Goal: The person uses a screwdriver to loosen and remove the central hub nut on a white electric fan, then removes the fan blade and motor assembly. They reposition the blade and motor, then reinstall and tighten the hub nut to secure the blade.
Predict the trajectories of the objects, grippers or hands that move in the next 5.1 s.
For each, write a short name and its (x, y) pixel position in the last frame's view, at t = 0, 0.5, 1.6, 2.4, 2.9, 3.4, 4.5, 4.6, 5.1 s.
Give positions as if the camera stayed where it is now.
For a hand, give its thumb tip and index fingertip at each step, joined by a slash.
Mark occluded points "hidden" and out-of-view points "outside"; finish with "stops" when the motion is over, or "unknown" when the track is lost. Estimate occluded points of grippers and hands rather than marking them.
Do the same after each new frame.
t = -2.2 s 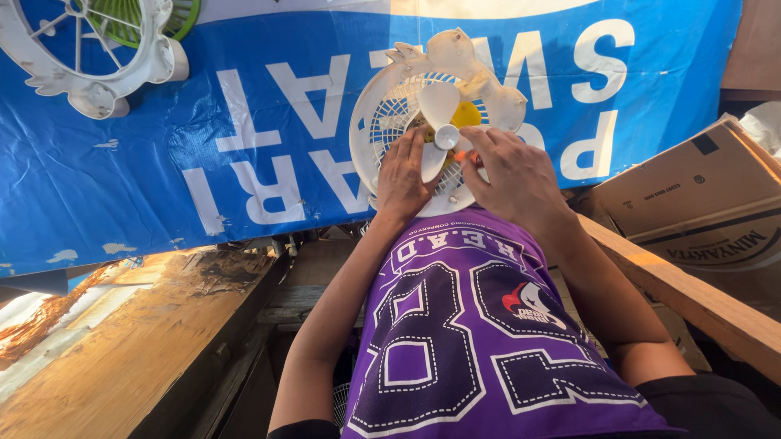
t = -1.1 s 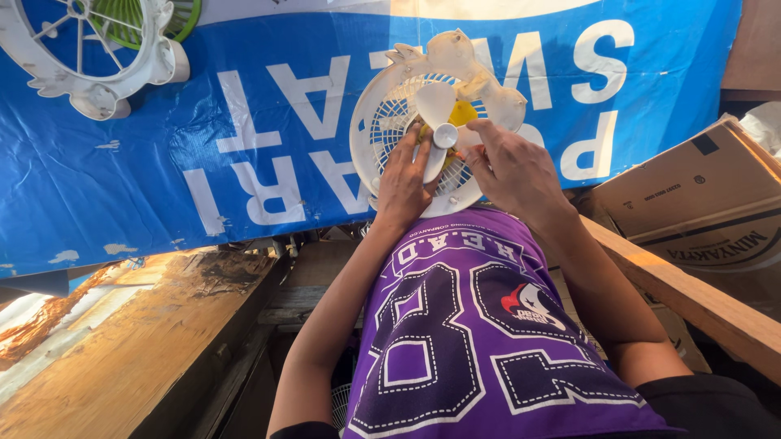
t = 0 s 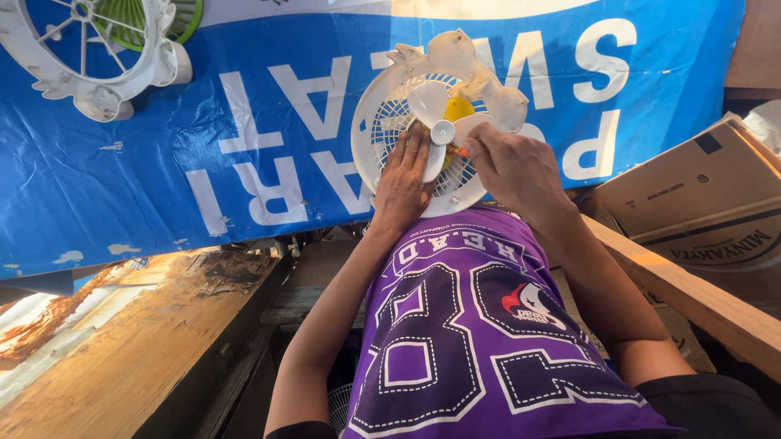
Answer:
orange-handled screwdriver: (464, 151) (472, 150) (466, 148) (469, 155) (494, 147) (551, 98) (446, 145) stops
yellow fan motor with white blade: (443, 132) (442, 129) (447, 125) (448, 131) (440, 126) (424, 129) (416, 142) stops
left hand: (433, 180)/(424, 130) (433, 180)/(424, 130) (436, 173)/(427, 125) (450, 173)/(429, 134) (433, 157)/(422, 132) (398, 131)/(406, 125) (402, 147)/(403, 137) (405, 148)/(401, 137) (394, 143)/(396, 136)
right hand: (467, 148)/(470, 137) (466, 152)/(473, 130) (471, 144)/(480, 143) (473, 158)/(474, 151) (488, 158)/(476, 148) (585, 112)/(559, 96) (421, 177)/(434, 122) (420, 175)/(434, 122) (415, 173)/(430, 121)

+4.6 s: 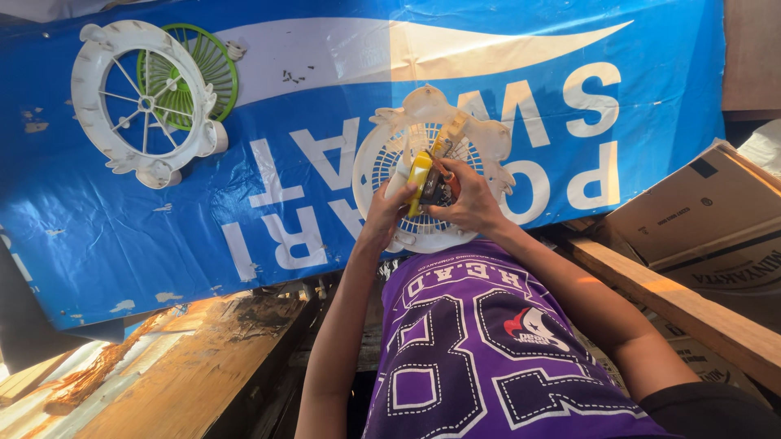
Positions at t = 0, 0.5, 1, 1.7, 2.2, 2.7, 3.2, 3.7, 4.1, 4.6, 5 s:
orange-handled screwdriver: (450, 180) (448, 177) (452, 176) (429, 174) (442, 172) (450, 163) (465, 160) (438, 159) (455, 141) (462, 150) (480, 164)
yellow fan motor with white blade: (422, 179) (418, 179) (422, 177) (416, 178) (412, 176) (413, 172) (438, 185) (427, 181) stops
white fan housing with mesh grille: (428, 174) (428, 174) (428, 174) (428, 174) (438, 172) (435, 169) (440, 172) stops
left hand: (411, 185)/(409, 176) (402, 182)/(404, 175) (408, 190)/(381, 170) (420, 194)/(407, 181) (407, 188)/(393, 178) (416, 200)/(398, 184) (417, 216)/(416, 205) (420, 216)/(406, 193) (427, 203)/(415, 190) (438, 211)/(418, 201) (424, 211)/(410, 196)
right hand: (426, 209)/(436, 160) (421, 208)/(431, 160) (423, 205)/(437, 157) (418, 207)/(428, 161) (434, 199)/(422, 156) (428, 176)/(436, 166) (433, 200)/(453, 168) (417, 202)/(444, 166) (430, 183)/(452, 155) (432, 174)/(445, 163) (473, 151)/(465, 163)

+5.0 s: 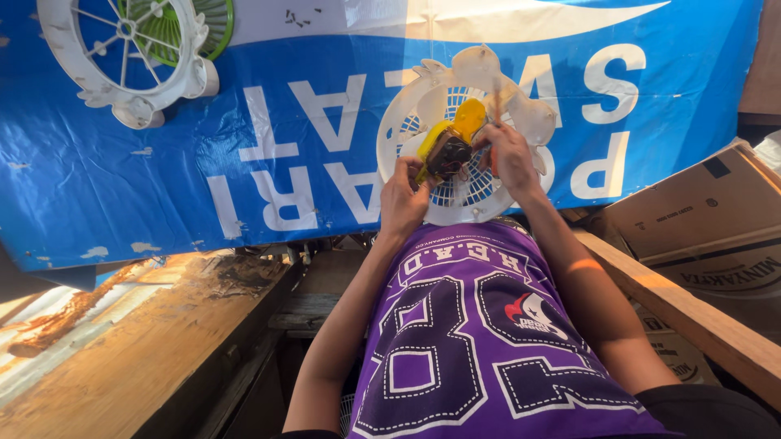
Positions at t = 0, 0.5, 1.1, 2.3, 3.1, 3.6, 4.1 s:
orange-handled screwdriver: (495, 137) (447, 157) (510, 157) (497, 201) (486, 190) (498, 167) (515, 168)
yellow fan motor with white blade: (444, 150) (441, 142) (445, 159) (468, 153) (458, 135) (451, 127) (452, 125)
left hand: (431, 180)/(419, 163) (432, 178)/(417, 168) (433, 187)/(418, 180) (461, 178)/(429, 149) (428, 177)/(435, 139) (420, 169)/(433, 134) (445, 181)/(433, 132)
right hand: (491, 122)/(479, 135) (450, 173)/(455, 157) (523, 137)/(512, 136) (486, 163)/(474, 164) (472, 161)/(469, 156) (495, 182)/(487, 161) (516, 184)/(509, 165)

